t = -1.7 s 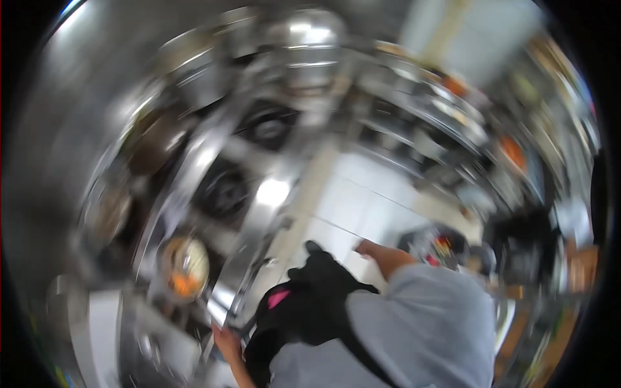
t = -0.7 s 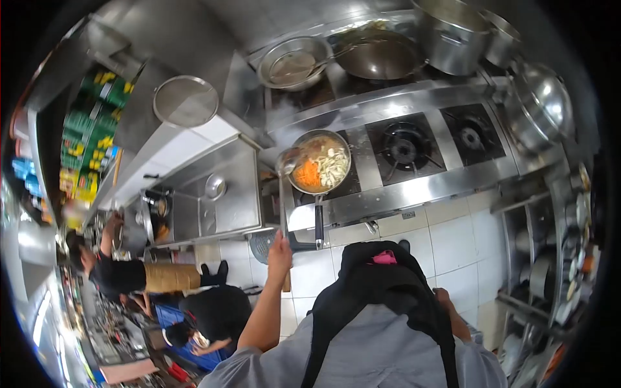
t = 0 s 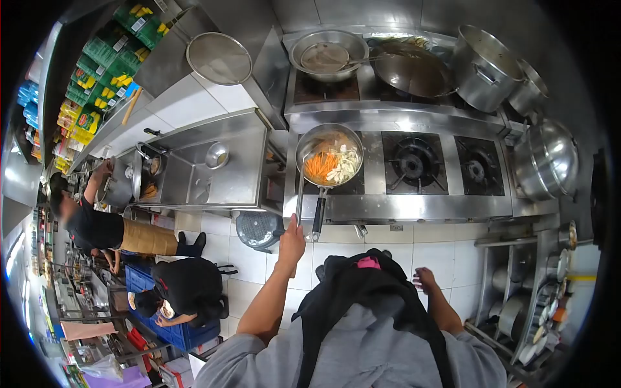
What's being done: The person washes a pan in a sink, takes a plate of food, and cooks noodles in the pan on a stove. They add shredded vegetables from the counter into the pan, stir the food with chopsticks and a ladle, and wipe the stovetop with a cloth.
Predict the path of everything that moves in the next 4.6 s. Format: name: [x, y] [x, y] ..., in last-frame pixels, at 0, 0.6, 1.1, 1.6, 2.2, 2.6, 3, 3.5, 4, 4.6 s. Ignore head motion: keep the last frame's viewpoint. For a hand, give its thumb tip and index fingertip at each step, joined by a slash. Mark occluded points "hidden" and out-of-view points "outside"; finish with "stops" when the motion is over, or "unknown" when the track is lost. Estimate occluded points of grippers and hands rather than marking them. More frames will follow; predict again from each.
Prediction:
steel ladle with wooden handle: [300, 189] [317, 194] [320, 190] [314, 169] [297, 183] [307, 186] [314, 171] [294, 189] [311, 185] [300, 187]
left hand: [301, 229]/[295, 217] [310, 215]/[310, 219] [309, 234]/[304, 219] [305, 207]/[301, 189] [278, 222]/[278, 205] [283, 228]/[285, 212] [282, 200]/[289, 184] [272, 220]/[275, 203] [290, 216]/[289, 201] [296, 214]/[291, 196]
right hand: [415, 270]/[415, 271] [420, 277]/[419, 278] [418, 279]/[417, 279] [417, 281]/[416, 281] [418, 288]/[416, 289] [418, 274]/[418, 274] [417, 272]/[416, 273] [418, 284]/[417, 285] [418, 275]/[417, 276] [417, 288]/[416, 289]

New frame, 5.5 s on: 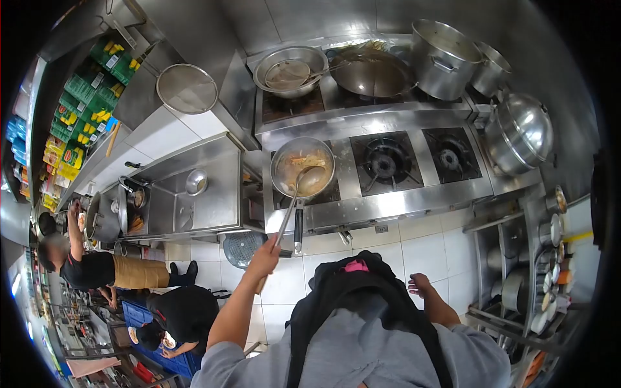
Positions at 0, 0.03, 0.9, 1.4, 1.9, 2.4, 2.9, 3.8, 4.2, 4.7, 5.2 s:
steel ladle with wooden handle: [290, 209] [288, 208] [264, 192] [269, 204] [283, 185] [288, 185] [279, 197] [255, 198] [257, 183] [274, 173] [267, 160]
left hand: [278, 246]/[276, 232] [275, 245]/[272, 230] [239, 224]/[246, 207] [252, 239]/[251, 224] [275, 226]/[272, 210] [270, 223]/[271, 206] [283, 239]/[274, 225] [228, 227]/[233, 212] [227, 198]/[235, 187] [238, 178]/[246, 174] [243, 154]/[252, 148]
right hand: [411, 276]/[410, 277] [410, 276]/[409, 276] [412, 274]/[411, 274] [409, 275]/[409, 276] [406, 270]/[405, 270] [373, 256]/[372, 257] [289, 229]/[297, 229] [301, 237]/[308, 236] [401, 249]/[403, 250] [421, 251]/[420, 253] [423, 242]/[421, 243]

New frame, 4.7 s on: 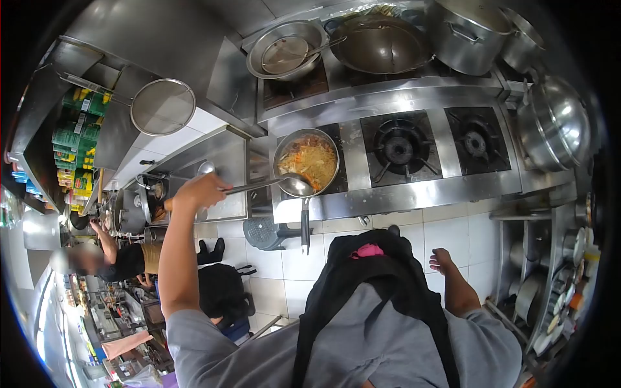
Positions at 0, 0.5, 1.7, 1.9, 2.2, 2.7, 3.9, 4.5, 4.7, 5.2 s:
steel ladle with wooden handle: [256, 185] [251, 167] [356, 80] [358, 74] [360, 79] [349, 89] [272, 193] [252, 192] [256, 190] [252, 185]
left hand: [218, 197]/[228, 189] [224, 168]/[234, 159] [362, 106]/[358, 92] [365, 97]/[364, 91] [366, 100]/[366, 96] [342, 108]/[339, 103] [253, 240]/[254, 218] [242, 237]/[236, 216] [244, 240]/[240, 218] [242, 244]/[233, 223]
right hand: [433, 249]/[433, 250] [436, 240]/[435, 239] [448, 252]/[448, 251] [443, 280]/[441, 281] [431, 299]/[428, 301] [443, 269]/[442, 267] [427, 250]/[428, 250] [425, 247]/[425, 247] [426, 246]/[426, 246] [434, 249]/[433, 249]

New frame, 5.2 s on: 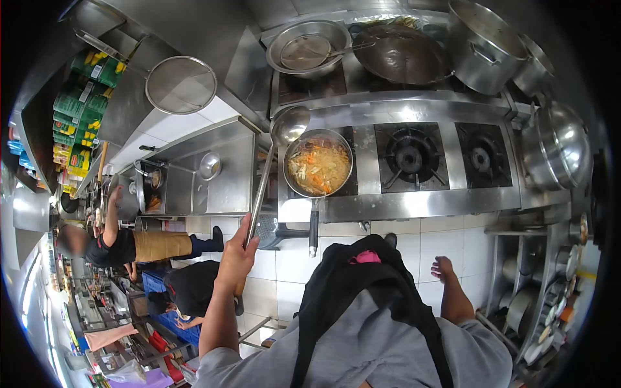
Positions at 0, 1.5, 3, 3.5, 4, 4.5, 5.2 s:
steel ladle with wooden handle: [265, 179] [290, 173] [288, 188] stops
beige wiping cloth: hidden hidden outside [358, 221] [430, 176] [361, 135] [368, 208]
left hand: [256, 241]/[247, 217] [278, 221]/[278, 206] [396, 379]/[412, 369] [359, 231]/[351, 214] [435, 188]/[440, 185] [369, 142]/[369, 133] [376, 211]/[375, 204]
right hand: [436, 258]/[435, 258] [369, 351]/[367, 351] outside [391, 358]/[395, 355] [442, 343]/[437, 344] [483, 304]/[480, 307] [517, 273]/[515, 274]

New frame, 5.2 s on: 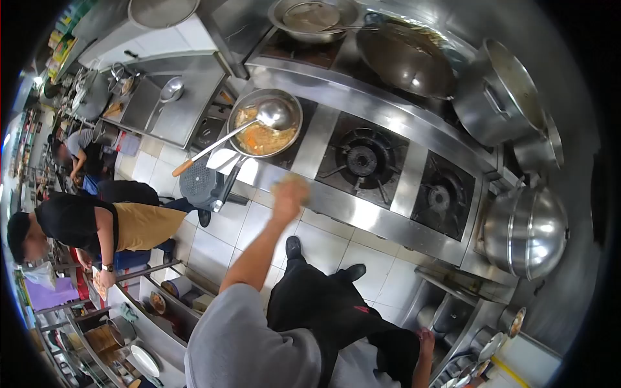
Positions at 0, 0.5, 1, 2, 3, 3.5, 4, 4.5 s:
beige wiping cloth: [293, 188] [201, 181] [202, 164] [444, 242] [330, 103] [433, 172] [415, 199] [412, 170]
left hand: [300, 195]/[302, 187] [192, 177]/[193, 175] [209, 180]/[205, 170] [443, 262]/[452, 251] [333, 115]/[336, 105] [432, 176]/[433, 176] [406, 213]/[414, 212] [414, 179]/[415, 179]
right hand: [426, 329]/[423, 328] [383, 346]/[382, 347] [376, 322]/[376, 323] [406, 356]/[403, 354] [408, 306]/[404, 306] [386, 339]/[381, 340] [390, 327]/[385, 327] [381, 344]/[378, 341]

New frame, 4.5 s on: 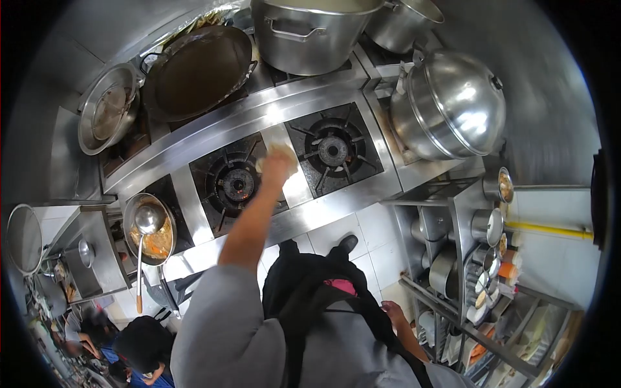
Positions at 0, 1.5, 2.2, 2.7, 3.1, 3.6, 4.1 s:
beige wiping cloth: [279, 159] [362, 195] [315, 101] [393, 186] [379, 74] [222, 113] [365, 83]
left hand: [288, 165]/[289, 164] [372, 208]/[373, 194] [322, 104]/[323, 98] [390, 194]/[396, 194] [378, 84]/[385, 77] [224, 125]/[216, 116] [361, 96]/[362, 92]
right hand: [384, 304]/[380, 303] [429, 284]/[425, 284] [403, 309]/[399, 308] [415, 284]/[411, 284] [409, 298]/[406, 297] [418, 284]/[414, 284] [409, 293]/[404, 294]

